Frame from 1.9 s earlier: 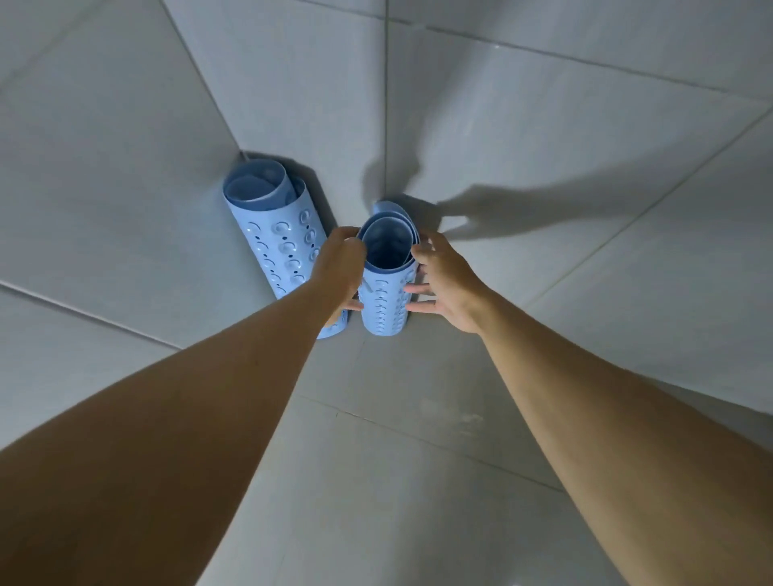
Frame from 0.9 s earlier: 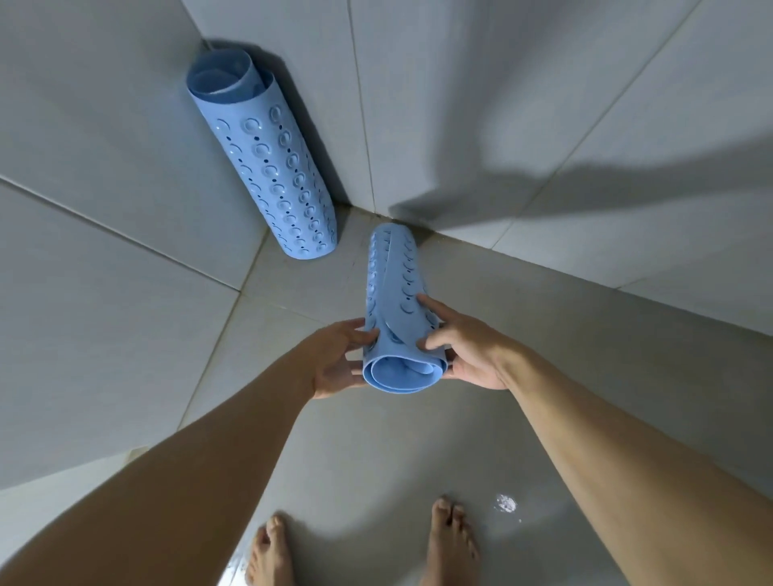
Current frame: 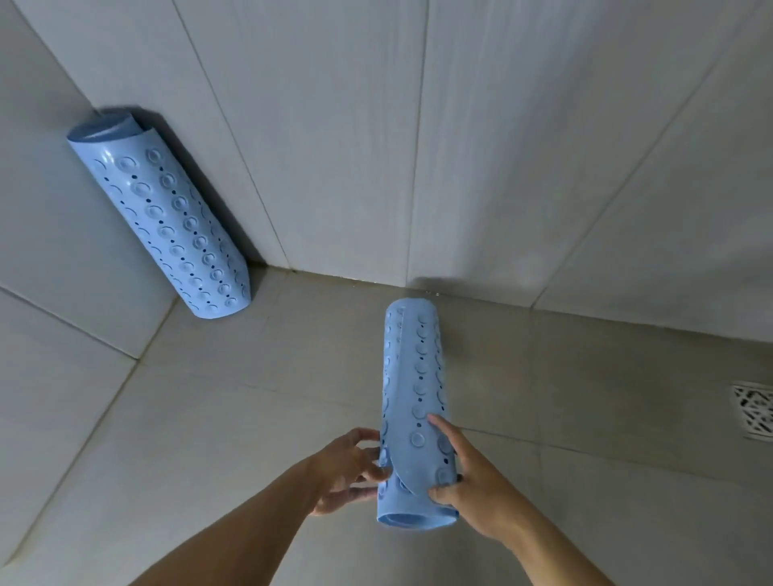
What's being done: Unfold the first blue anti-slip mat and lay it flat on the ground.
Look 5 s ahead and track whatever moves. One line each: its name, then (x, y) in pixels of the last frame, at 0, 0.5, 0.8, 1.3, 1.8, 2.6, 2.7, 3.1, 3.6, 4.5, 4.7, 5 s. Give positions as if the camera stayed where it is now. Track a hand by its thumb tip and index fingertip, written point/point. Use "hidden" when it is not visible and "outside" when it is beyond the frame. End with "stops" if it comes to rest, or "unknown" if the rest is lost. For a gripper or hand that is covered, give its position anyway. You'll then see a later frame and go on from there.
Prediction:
blue anti-slip mat: (414, 408) (419, 451) (426, 483) (431, 472) (423, 472) (443, 475) (443, 477) (446, 479) (456, 489) (479, 508) (482, 507) (485, 500)
left hand: (382, 488)/(389, 444) (388, 481)/(397, 452) (383, 510)/(396, 460) (407, 451)/(403, 416) (394, 443)/(408, 407) (398, 448)/(403, 403) (404, 447)/(413, 406) (421, 471)/(410, 418) (424, 476)/(418, 427) (410, 472)/(421, 427) (434, 487)/(420, 427) (415, 470)/(409, 413)
right hand: (426, 495)/(426, 415) (428, 505)/(428, 418) (427, 535)/(431, 451) (431, 473)/(452, 425) (450, 479)/(455, 432) (434, 489)/(449, 453) (429, 493)/(448, 454) (454, 504)/(475, 465) (440, 491)/(459, 456) (465, 510)/(488, 475) (449, 511)/(487, 471) (472, 502)/(505, 466)

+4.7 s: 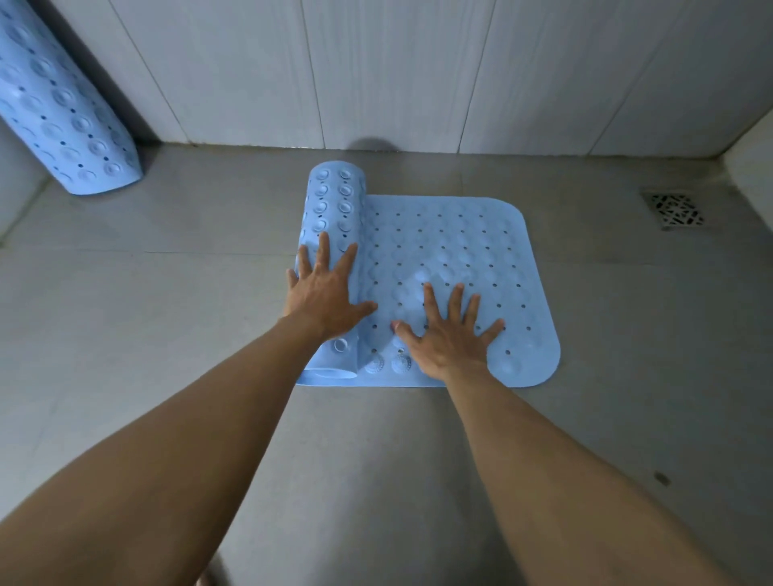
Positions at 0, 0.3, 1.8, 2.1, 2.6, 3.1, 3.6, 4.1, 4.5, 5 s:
blue anti-slip mat: (423, 285) (426, 281) (441, 275) (443, 275) (442, 276) (438, 267) stops
left hand: (374, 299)/(351, 242) (351, 285)/(337, 230) (345, 298)/(326, 246) (330, 290)/(315, 242) (315, 286)/(297, 258) (328, 291)/(303, 260) (329, 285)/(306, 255) (340, 282)/(317, 252) stops
right hand: (395, 320)/(431, 283) (418, 309)/(448, 277) (408, 303)/(431, 269) (423, 299)/(442, 268) (395, 299)/(418, 269) (409, 300)/(431, 270) (411, 295)/(433, 265) (427, 293)/(446, 262) stops

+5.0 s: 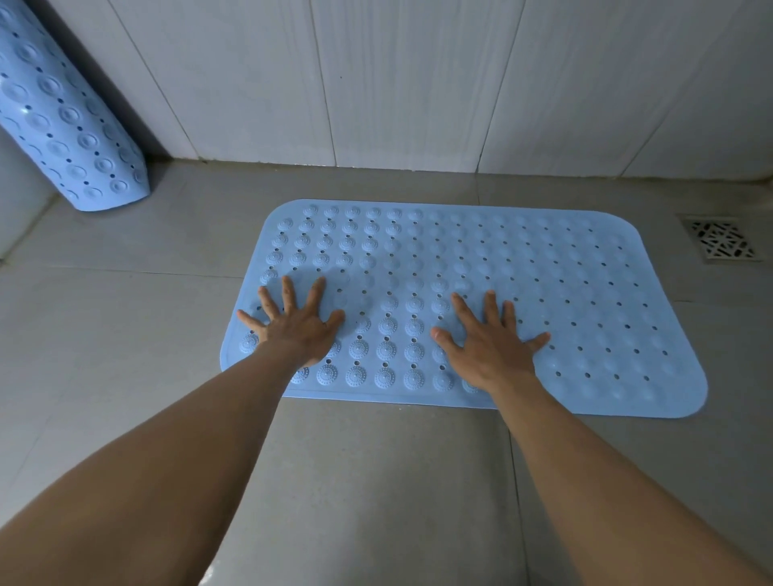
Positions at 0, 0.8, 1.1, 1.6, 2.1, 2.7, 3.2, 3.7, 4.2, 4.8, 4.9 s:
left hand: (341, 308)/(320, 277) (338, 232)/(331, 211) (336, 227)/(322, 206) (333, 225)/(326, 204) (346, 228)/(328, 204) (522, 236)/(503, 205) (525, 247)/(512, 219) (526, 249)/(511, 219) (464, 264)/(448, 229) (317, 297)/(299, 263) (319, 298)/(299, 263)
right hand: (436, 326)/(458, 292) (377, 231)/(393, 209) (377, 230)/(394, 207) (372, 232)/(394, 208) (405, 226)/(420, 203) (545, 243)/(559, 220) (548, 248)/(556, 222) (555, 246)/(553, 224) (510, 260)/(527, 232) (349, 302)/(385, 268) (346, 304)/(391, 267)

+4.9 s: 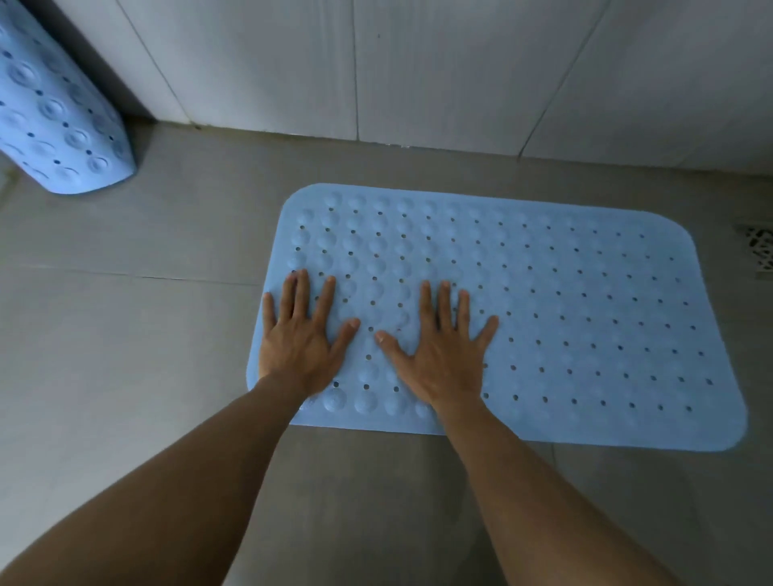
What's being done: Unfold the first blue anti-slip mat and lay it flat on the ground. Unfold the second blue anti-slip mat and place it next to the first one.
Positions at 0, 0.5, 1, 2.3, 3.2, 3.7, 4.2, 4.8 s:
left hand: (352, 319)/(326, 274) (348, 312)/(326, 271) (354, 301)/(330, 263) (595, 336)/(550, 286) (584, 327)/(542, 284) (436, 270)/(420, 215) outside outside
right hand: (383, 329)/(430, 282) (392, 322)/(430, 283) (402, 317)/(427, 283) (611, 350)/(655, 302) (620, 344)/(658, 302) (528, 275)/(561, 221) (190, 86)/outside outside

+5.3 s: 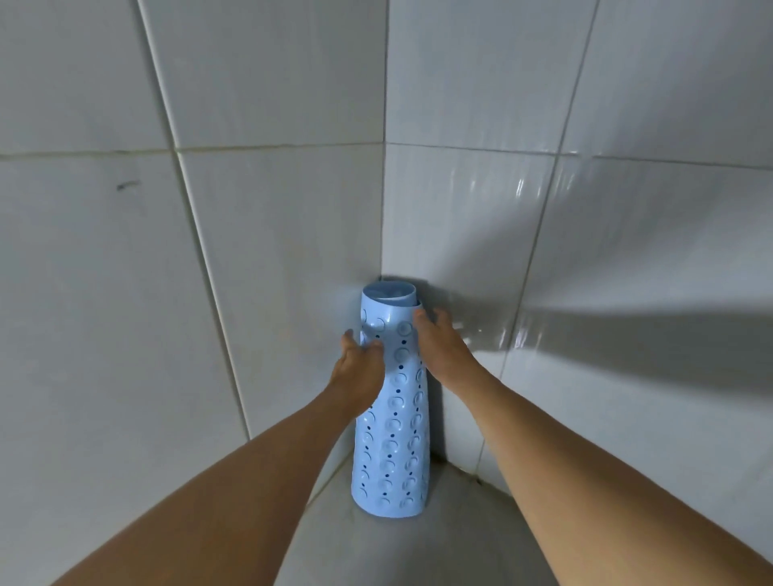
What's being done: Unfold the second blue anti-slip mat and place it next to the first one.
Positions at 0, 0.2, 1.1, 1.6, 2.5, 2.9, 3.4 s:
blue anti-slip mat: (391, 399) (394, 405) (442, 575) outside outside outside outside
left hand: (375, 340)/(354, 330) (374, 329)/(386, 346) outside outside outside unknown
right hand: (417, 308)/(424, 313) (431, 305)/(409, 327) outside outside outside unknown

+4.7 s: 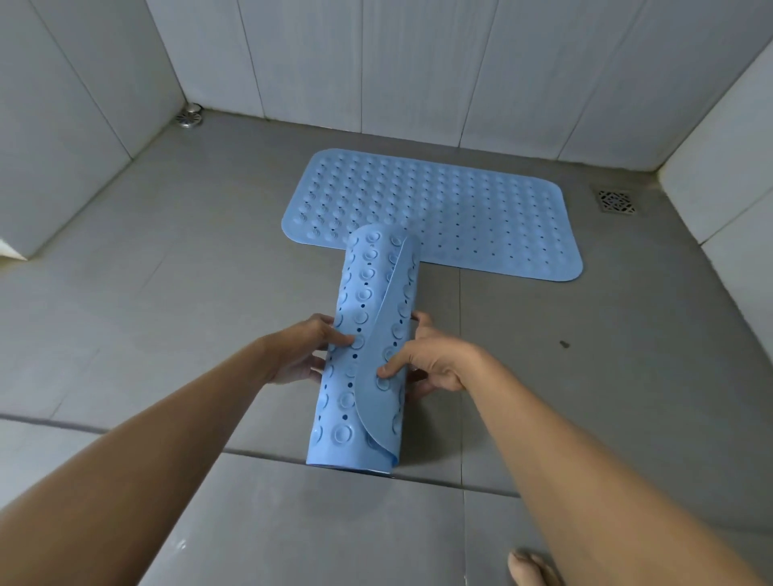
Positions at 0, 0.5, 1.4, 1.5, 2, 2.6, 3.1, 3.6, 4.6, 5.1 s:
blue anti-slip mat: (366, 348) (371, 351) (386, 354) (394, 353) (403, 354) (415, 355) (431, 356) (431, 359) (438, 355) (429, 357)
left hand: (354, 345)/(355, 337) (369, 327)/(339, 293) (386, 342)/(350, 281) (383, 340)/(351, 282) (396, 350)/(371, 288) (385, 332)/(370, 289) (380, 339)/(381, 289) (375, 340)/(366, 283) (336, 349)/(340, 301) (332, 341)/(320, 305)
right hand: (379, 381)/(400, 322) (395, 331)/(427, 306) (393, 381)/(407, 347) (403, 383)/(418, 349) (405, 380)/(420, 348) (416, 377)/(424, 344) (442, 387)/(462, 350) (417, 373)/(425, 340) (413, 367)/(422, 331) (383, 364)/(403, 333)

